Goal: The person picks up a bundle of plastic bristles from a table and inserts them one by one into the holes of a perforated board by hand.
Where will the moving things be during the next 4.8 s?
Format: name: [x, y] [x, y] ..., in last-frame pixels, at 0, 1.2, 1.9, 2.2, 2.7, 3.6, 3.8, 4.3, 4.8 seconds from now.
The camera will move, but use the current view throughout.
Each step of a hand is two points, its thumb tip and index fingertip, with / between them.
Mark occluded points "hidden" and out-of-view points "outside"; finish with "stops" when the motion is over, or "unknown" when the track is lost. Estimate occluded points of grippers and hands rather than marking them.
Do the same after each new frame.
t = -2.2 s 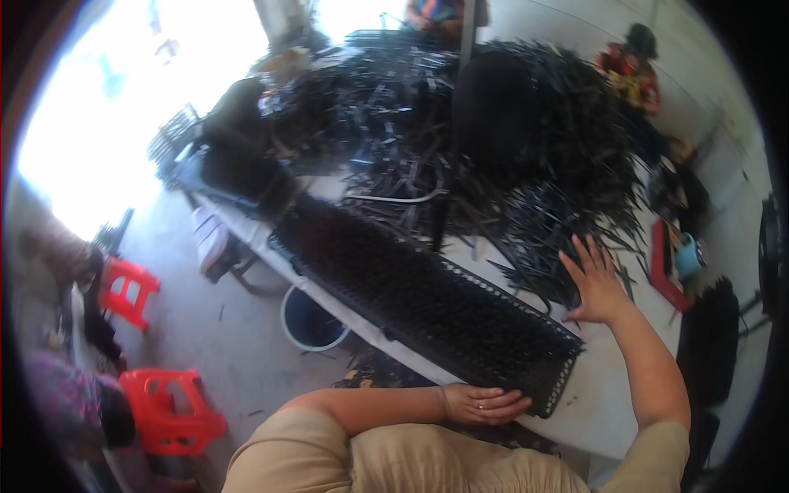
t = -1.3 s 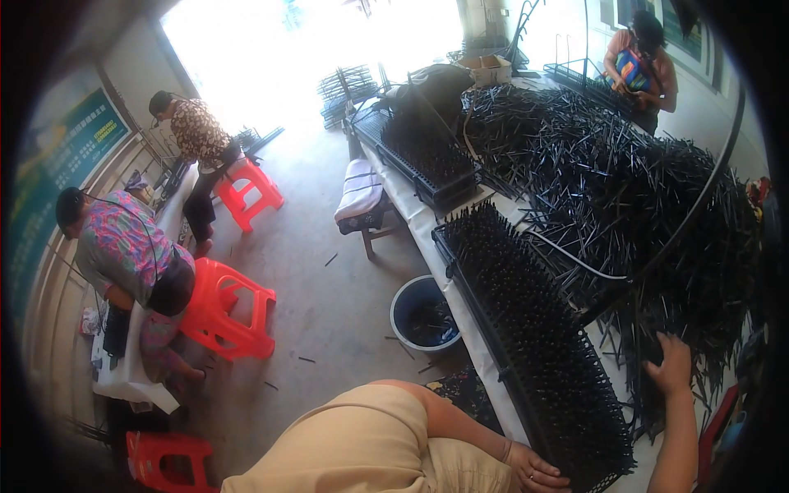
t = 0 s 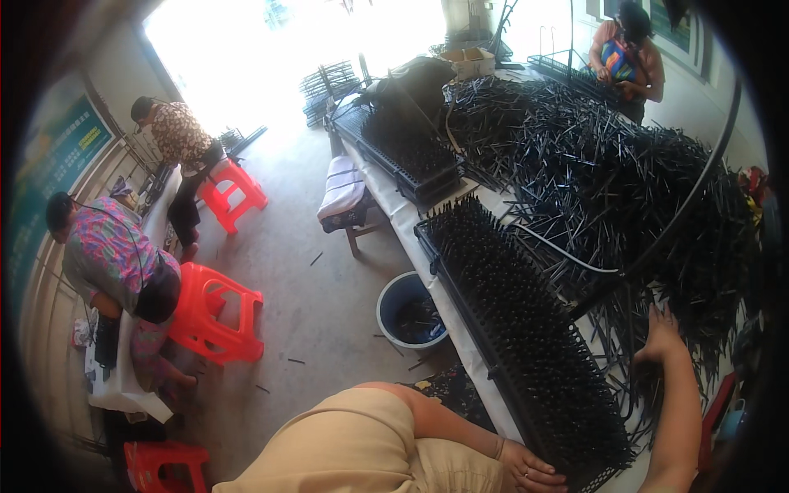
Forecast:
bundle of black plastic bristles: hidden hidden [657, 319] [716, 319] [716, 304] [726, 360] [680, 431] outside outside
left hand: [530, 486]/[546, 486] [523, 490]/outside [529, 484]/[541, 484] [526, 485]/[539, 487] [527, 486]/[541, 487] [533, 487]/[542, 488] [502, 487]/[515, 487] [545, 487]/[571, 452] outside/[534, 491]
right hand: [631, 364]/[658, 302] [639, 354]/[670, 300] [658, 337]/[672, 313] [710, 315]/[725, 292] [701, 316]/[718, 289] [743, 339]/[739, 338] [712, 394]/[712, 376] outside/[505, 482] outside/[478, 486]

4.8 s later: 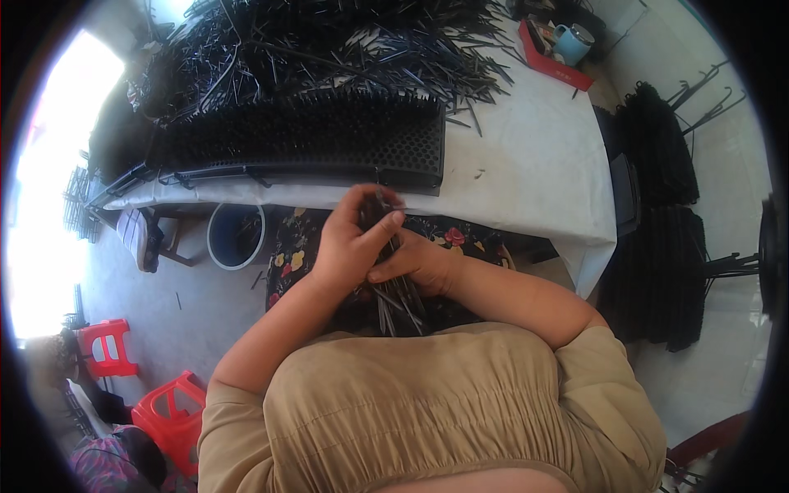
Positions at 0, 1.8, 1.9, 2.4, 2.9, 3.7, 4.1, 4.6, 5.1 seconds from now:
bundle of black plastic bristles: [388, 261] [392, 229] [388, 219] [382, 223] [382, 223] [373, 230] [373, 225] [369, 228] [374, 217]
left hand: [400, 222]/[391, 202] [414, 262]/[416, 240] [410, 264]/[415, 243] [381, 265]/[409, 248] [395, 255]/[412, 238] [404, 260]/[391, 225] [397, 273]/[402, 247] [395, 256]/[400, 233] [396, 267]/[402, 241]
right hand: [370, 277]/[348, 250] [376, 199]/[377, 173] [374, 180]/[368, 166] [395, 145]/[380, 159] [398, 138]/[386, 155] [392, 184]/[366, 189] [352, 211]/[363, 145] [355, 190]/[361, 151] [353, 218]/[343, 190]

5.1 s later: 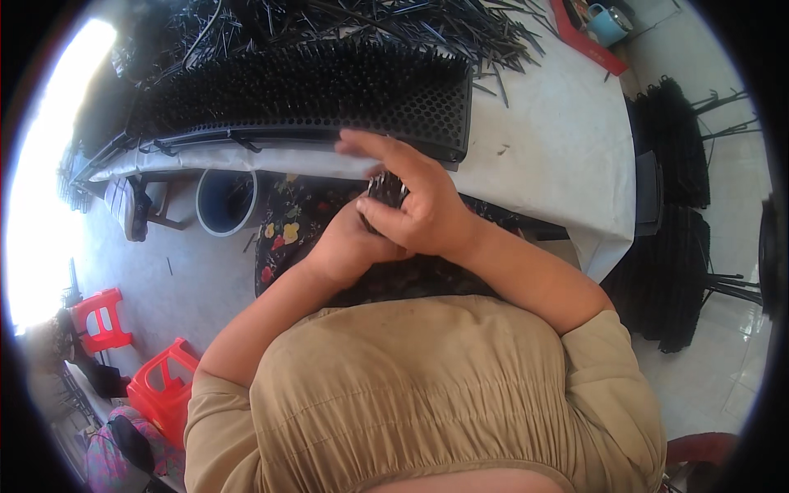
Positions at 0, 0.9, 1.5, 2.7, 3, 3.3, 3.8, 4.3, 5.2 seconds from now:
bundle of black plastic bristles: [386, 195] [363, 193] [366, 198] [366, 195] [366, 196] [369, 194] [367, 194] [369, 193] [361, 201]
few black plastic bristles: hidden hidden [446, 168] [476, 73] [481, 73] [481, 70] [474, 76] [479, 85] hidden
left hand: [407, 253]/[414, 222] [393, 226]/[389, 199] [403, 234]/[394, 209] [397, 229]/[391, 211] [398, 227]/[388, 206] [397, 227]/[391, 213] [397, 225]/[383, 203] [396, 223]/[386, 205] [395, 234]/[378, 209]
right hand: [361, 198]/[350, 164] [409, 184]/[408, 152] [462, 140]/[469, 118] [478, 65]/[482, 43] [484, 64]/[489, 40] [485, 61]/[490, 39] [484, 67]/[483, 50] [484, 78]/[473, 59] [511, 64]/[519, 33]

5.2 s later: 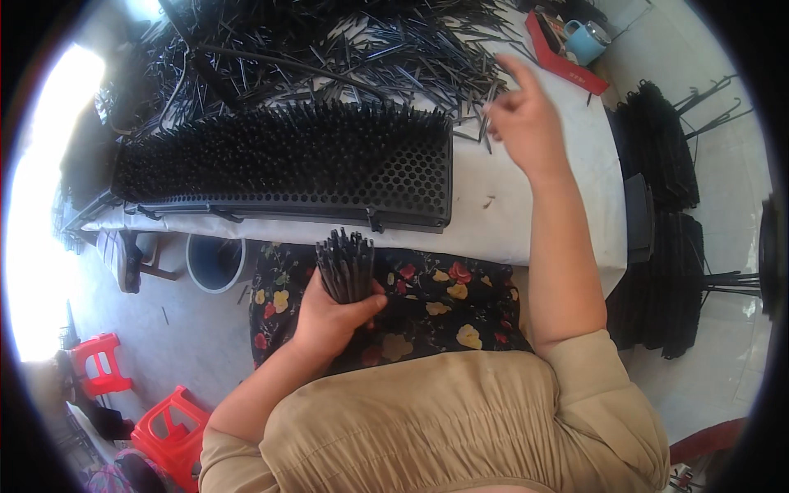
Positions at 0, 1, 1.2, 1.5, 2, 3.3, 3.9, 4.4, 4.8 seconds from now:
bundle of black plastic bristles: [345, 270] [345, 271] [355, 265] [359, 267] [355, 270] [370, 273] [368, 271] [352, 265] [354, 269]
black plastic bristle: hidden [387, 259] [444, 130] [413, 133] hidden hidden hidden hidden hidden
black plastic bristle: hidden hidden hidden hidden hidden [457, 134] [427, 124] hidden hidden
black plastic bristle: hidden hidden hidden hidden hidden [403, 274] [401, 272] [387, 258] [377, 261]
left hand: [382, 300]/[363, 276] [386, 300]/[378, 274] [390, 296]/[379, 268] [393, 299]/[381, 273] [388, 305]/[381, 284] [394, 312]/[395, 281] [393, 310]/[392, 281] [384, 301]/[382, 268] [386, 303]/[382, 273]
right hand: [488, 107]/[494, 71] [388, 247]/[385, 226] [448, 127]/[470, 104] [422, 131]/[431, 124] [378, 276]/[373, 236] [483, 122]/[491, 107] [440, 125]/[438, 113] [430, 182]/[434, 160] [391, 253]/[387, 237]

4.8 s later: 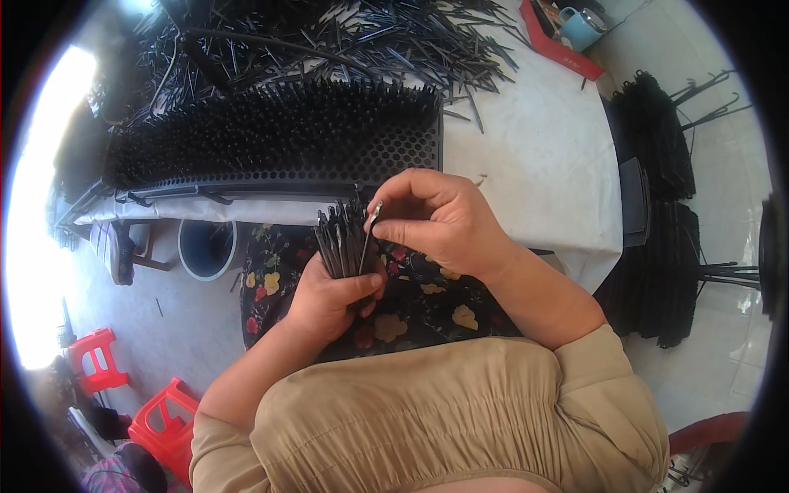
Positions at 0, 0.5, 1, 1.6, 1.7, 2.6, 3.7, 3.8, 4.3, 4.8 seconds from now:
black plastic bristle: [369, 237] [406, 100] hidden hidden hidden hidden hidden hidden hidden hidden
black plastic bristle: hidden hidden [370, 237] [437, 109] [422, 117] hidden hidden hidden hidden hidden
few black plastic bristles: hidden hidden hidden hidden hidden hidden [389, 236] [394, 227] [463, 126] [425, 108]
left hand: [378, 280]/[373, 250] [381, 278]/[379, 253] [366, 268]/[364, 249] [371, 266]/[365, 253] [373, 266]/[367, 253] [373, 264]/[371, 246] [370, 274]/[366, 246] [375, 279]/[370, 249] stops
right hand: [383, 227]/[378, 210] [419, 95]/[427, 83] [379, 209]/[383, 170] [455, 106]/[467, 97] [440, 113]/[444, 102] [374, 244]/[373, 223] [391, 224]/[387, 187] [403, 208]/[397, 174] [484, 108]/[483, 99] [435, 108]/[430, 98]

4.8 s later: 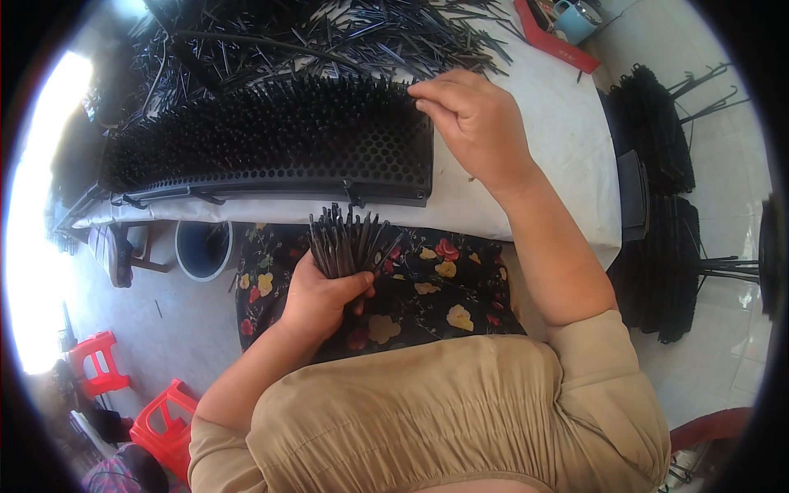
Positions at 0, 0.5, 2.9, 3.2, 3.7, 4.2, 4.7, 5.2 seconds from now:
bundle of black plastic bristles: [344, 246] [344, 246] [319, 244] [311, 243] [312, 244] [312, 242] [317, 241] [318, 240]
few black plastic bristles: [413, 104] [434, 112] hidden hidden hidden hidden hidden hidden
few black plastic bristles: hidden hidden hidden [357, 230] [357, 237] [436, 110] [434, 110] [431, 121]
left hand: [368, 278]/[367, 262] [368, 275]/[368, 260] [353, 264]/[355, 238] [346, 263]/[346, 234] [346, 261]/[346, 236] [346, 262]/[341, 245] stops
right hand: [423, 104]/[418, 93] [448, 82]/[447, 72] [361, 228]/[351, 194] [362, 227]/[351, 194] [366, 224]/[360, 207] [472, 95]/[478, 84] [464, 97]/[465, 91] [457, 114]/[456, 109]

